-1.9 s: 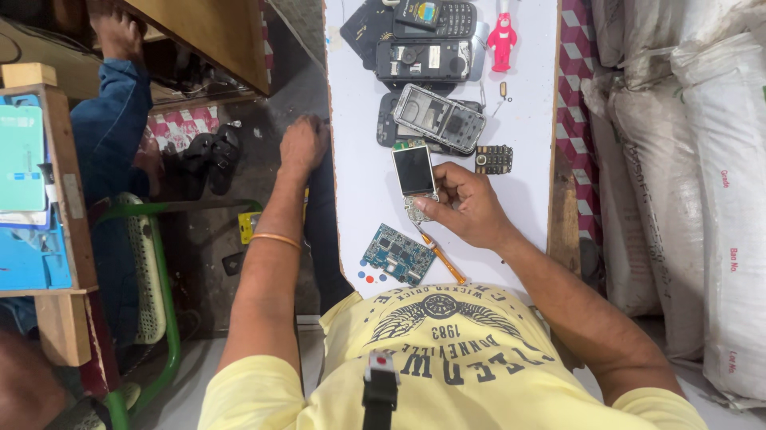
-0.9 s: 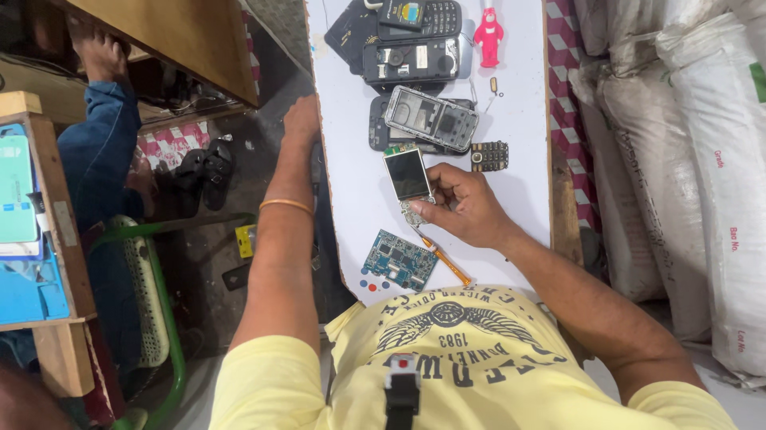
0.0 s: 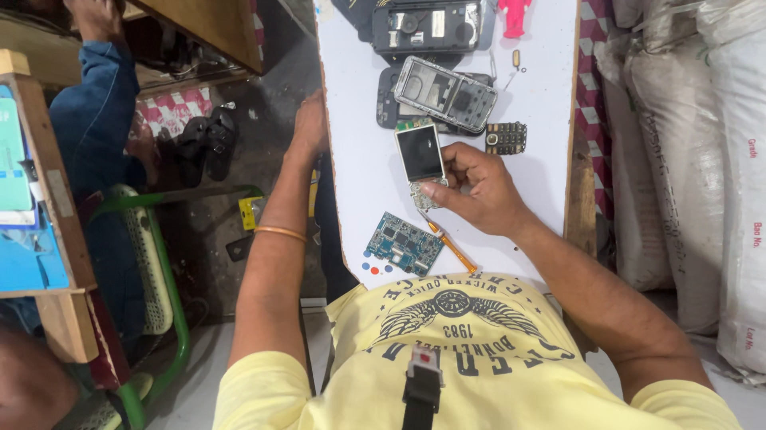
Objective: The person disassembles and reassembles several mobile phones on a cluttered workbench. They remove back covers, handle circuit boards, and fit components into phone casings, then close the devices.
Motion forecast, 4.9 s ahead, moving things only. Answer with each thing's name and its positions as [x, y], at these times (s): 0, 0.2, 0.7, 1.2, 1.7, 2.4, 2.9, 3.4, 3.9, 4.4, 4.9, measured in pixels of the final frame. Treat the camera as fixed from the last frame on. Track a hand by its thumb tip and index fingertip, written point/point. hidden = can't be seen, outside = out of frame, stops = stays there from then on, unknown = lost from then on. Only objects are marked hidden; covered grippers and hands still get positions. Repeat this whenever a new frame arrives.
green phone circuit board with screen: [423, 162] [425, 160] [422, 148] [426, 153] [419, 157] [411, 173] [415, 171] [359, 155] [358, 153] [352, 157] [405, 166]
silver phone front casing with screen window: [445, 94] [445, 94] [445, 94] [445, 94] [445, 94] [445, 94] [445, 94] [445, 94] [438, 99] [458, 157] [443, 166]
left hand: [341, 114]/[329, 104] [330, 111]/[323, 103] [394, 185]/[388, 152] [416, 192]/[414, 167] [409, 187]/[407, 163] [398, 187]/[394, 167] [385, 179]/[384, 159] [336, 158]/[342, 146] [333, 152]/[335, 149] [326, 159]/[327, 154] [385, 176]/[383, 169]
right hand: [427, 190]/[428, 176] [433, 184]/[428, 168] [433, 178]/[423, 151] [432, 178]/[428, 157] [430, 183]/[421, 161] [426, 181]/[418, 170] [431, 177]/[421, 171] [441, 163]/[438, 144] [447, 130]/[456, 100] [456, 160]/[462, 141] [429, 197]/[430, 163]

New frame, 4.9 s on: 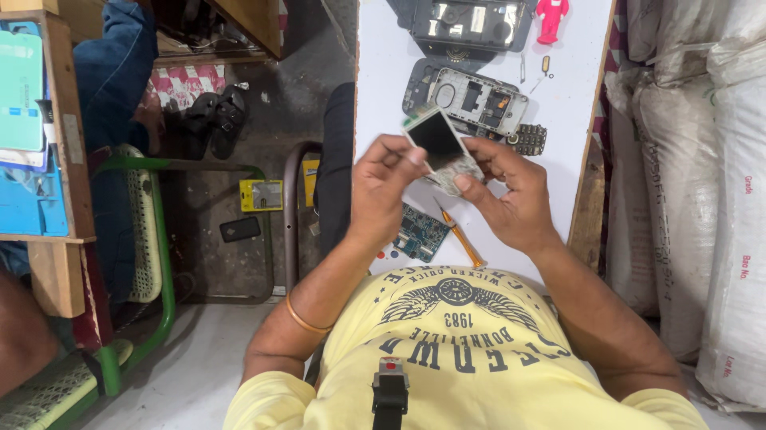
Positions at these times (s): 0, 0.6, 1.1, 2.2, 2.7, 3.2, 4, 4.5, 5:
green phone circuit board with screen: [440, 148] [508, 158] [495, 162] [456, 164] [446, 170] [437, 155] [441, 154] [458, 160] [458, 141]
silver phone front casing with screen window: [467, 161] [448, 170] [449, 174] [450, 166] [441, 172] [432, 152] [438, 154] [458, 158] [458, 141]
left hand: [417, 155]/[416, 150] [409, 181]/[429, 138] [425, 189]/[427, 146] [417, 162]/[428, 122] [409, 143]/[425, 118] [424, 141]/[420, 96] [431, 146]/[434, 129] [451, 173]/[442, 134] [450, 162]/[449, 141]
right hand: [461, 180]/[466, 148] [515, 163]/[516, 148] [504, 168]/[504, 154] [445, 194]/[448, 161] [435, 212]/[448, 155] [442, 190]/[441, 150] [460, 185]/[466, 172] [474, 177]/[484, 170] [450, 183]/[463, 170]

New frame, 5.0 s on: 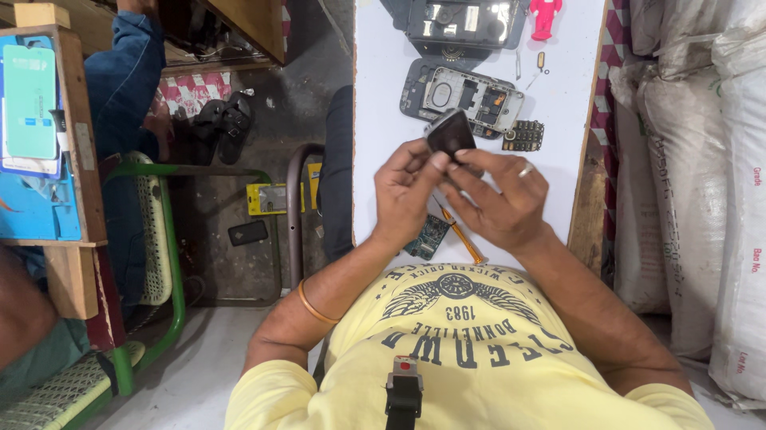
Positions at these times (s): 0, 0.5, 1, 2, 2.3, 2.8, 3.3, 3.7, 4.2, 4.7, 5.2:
green phone circuit board with screen: [451, 143] [452, 162] [428, 166] [391, 149] [411, 162] [441, 186] [429, 155] [433, 154] [449, 161] hidden hidden
silver phone front casing with screen window: [451, 143] [452, 161] [423, 164] [391, 149] [411, 162] [441, 186] [429, 155] [433, 157] [446, 164] [453, 163] [461, 161]
grey phone rear housing frame: [473, 99] [473, 99] [473, 99] [498, 124] [511, 142] [481, 150] [471, 156] [464, 153] [458, 160] [461, 170] [461, 172]
left hand: [444, 163]/[443, 143] [437, 161]/[448, 146] [409, 147]/[430, 123] [358, 126]/[388, 97] [379, 131]/[426, 116] [440, 196]/[450, 163] [418, 160]/[405, 121] [436, 177]/[421, 117] [442, 186]/[429, 122] [444, 195]/[433, 126] [422, 190]/[421, 144]
right hand: [444, 184]/[456, 171] [472, 165]/[477, 158] [433, 188]/[440, 158] [484, 145]/[506, 121] [504, 173]/[517, 140] [464, 176]/[487, 134] [442, 183]/[480, 118] [446, 175]/[462, 124] [444, 188]/[454, 132] [448, 196]/[445, 151] [480, 180]/[492, 128]

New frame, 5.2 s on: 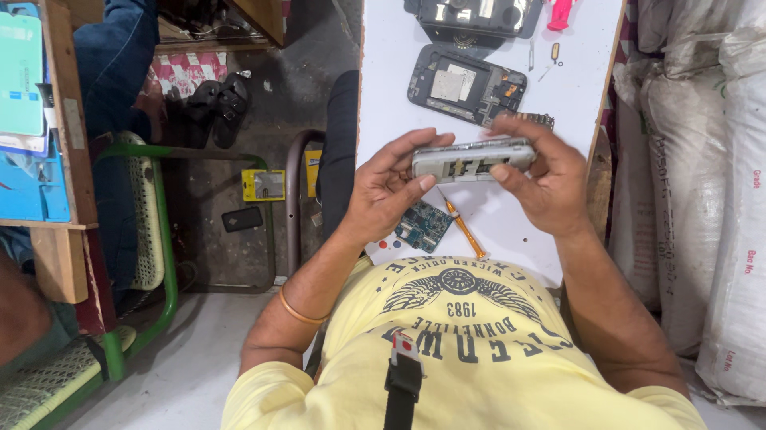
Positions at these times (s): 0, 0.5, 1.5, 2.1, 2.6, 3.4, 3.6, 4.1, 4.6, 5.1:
green phone circuit board with screen: hidden hidden [452, 207] [457, 186] [461, 168] [443, 172] [439, 169] [433, 163] [432, 172] [428, 159]
silver phone front casing with screen window: [472, 150] [471, 172] [460, 203] [471, 184] [456, 170] [440, 172] [434, 167] [427, 160] [426, 166] [428, 156]
grey phone rear housing frame: [473, 161] [476, 180] [472, 214] [487, 187] [479, 170] [458, 171] [454, 162] [444, 157] [447, 162] [502, 171]
left hand: [430, 180]/[431, 131] [439, 193]/[446, 163] [447, 224]/[457, 187] [448, 214]/[478, 182] [465, 205]/[449, 134] [458, 196]/[433, 126] [444, 176]/[434, 127] [423, 157]/[443, 138] [428, 172]/[450, 149] [410, 158]/[449, 142]
right hand: [491, 171]/[506, 117] [495, 197]/[494, 155] [476, 234]/[480, 193] [483, 203]/[498, 147] [467, 187]/[488, 130] [455, 187]/[461, 130] [443, 208]/[454, 132] [449, 217]/[449, 169] [461, 219]/[461, 178] [499, 226]/[503, 190]

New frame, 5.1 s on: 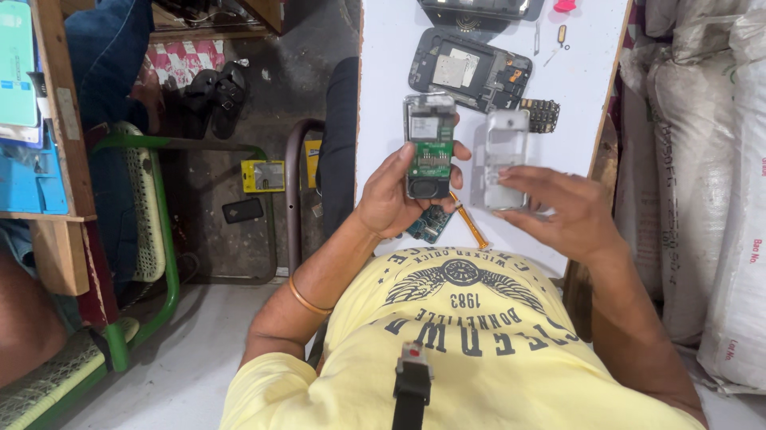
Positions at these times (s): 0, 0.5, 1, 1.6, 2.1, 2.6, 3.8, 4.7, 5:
green phone circuit board with screen: [430, 148] [462, 189] [463, 203] [456, 191] [459, 175] [454, 169] [476, 168] [479, 138] [486, 137]
silver phone front casing with screen window: [430, 146] [463, 186] [463, 197] [457, 188] [459, 172] [454, 167] [475, 167] [476, 136] [483, 135]
left hand: [411, 147]/[451, 131] [466, 204]/[480, 202] [471, 216]/[484, 197] [440, 179]/[463, 177] [443, 167]/[453, 154] [442, 159]/[453, 126] [471, 200]/[470, 153] [470, 193]/[448, 122] [462, 181]/[459, 134]
right hand: [503, 217]/[507, 180] [489, 195]/[501, 155] [475, 214]/[487, 181] [463, 201]/[474, 168] [476, 173]/[477, 146] [483, 164]/[474, 152] [503, 157]/[495, 146] [518, 138]/[514, 115] [505, 138]/[505, 102]

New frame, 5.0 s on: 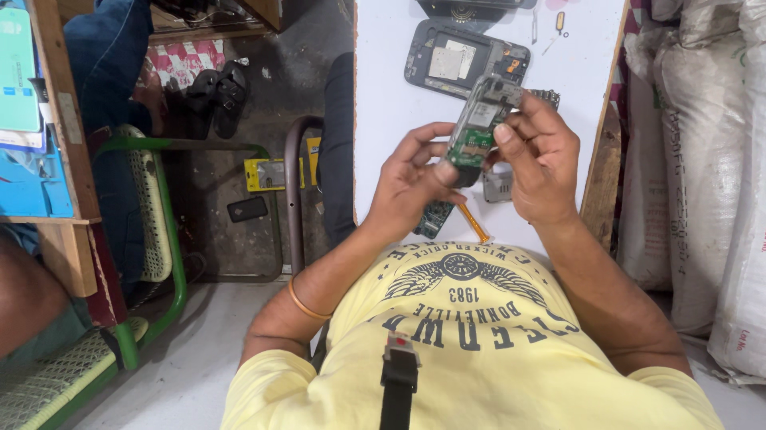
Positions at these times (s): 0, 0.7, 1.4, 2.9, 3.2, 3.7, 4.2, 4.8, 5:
green phone circuit board with screen: [481, 129] [441, 96] [440, 101] [460, 144] [469, 158] [466, 169] [454, 149] [454, 147] [448, 147]
silver phone front casing with screen window: [478, 127] [428, 112] [429, 112] [460, 141] [469, 153] [466, 165] [454, 147] [454, 145] [448, 146]
left hand: [457, 174]/[454, 126] [419, 128]/[441, 99] [423, 135]/[433, 96] [443, 162]/[459, 135] [447, 170]/[458, 148] [449, 178]/[453, 158] [438, 144]/[446, 147] [440, 142]/[449, 138] [438, 143]/[446, 136]
right hand: [500, 129]/[500, 92] [447, 157]/[466, 123] [461, 161]/[477, 129] [476, 153]/[496, 112] [481, 167]/[489, 139] [484, 176]/[487, 151] [482, 144]/[471, 135] [467, 161]/[473, 150] [464, 169]/[469, 154]

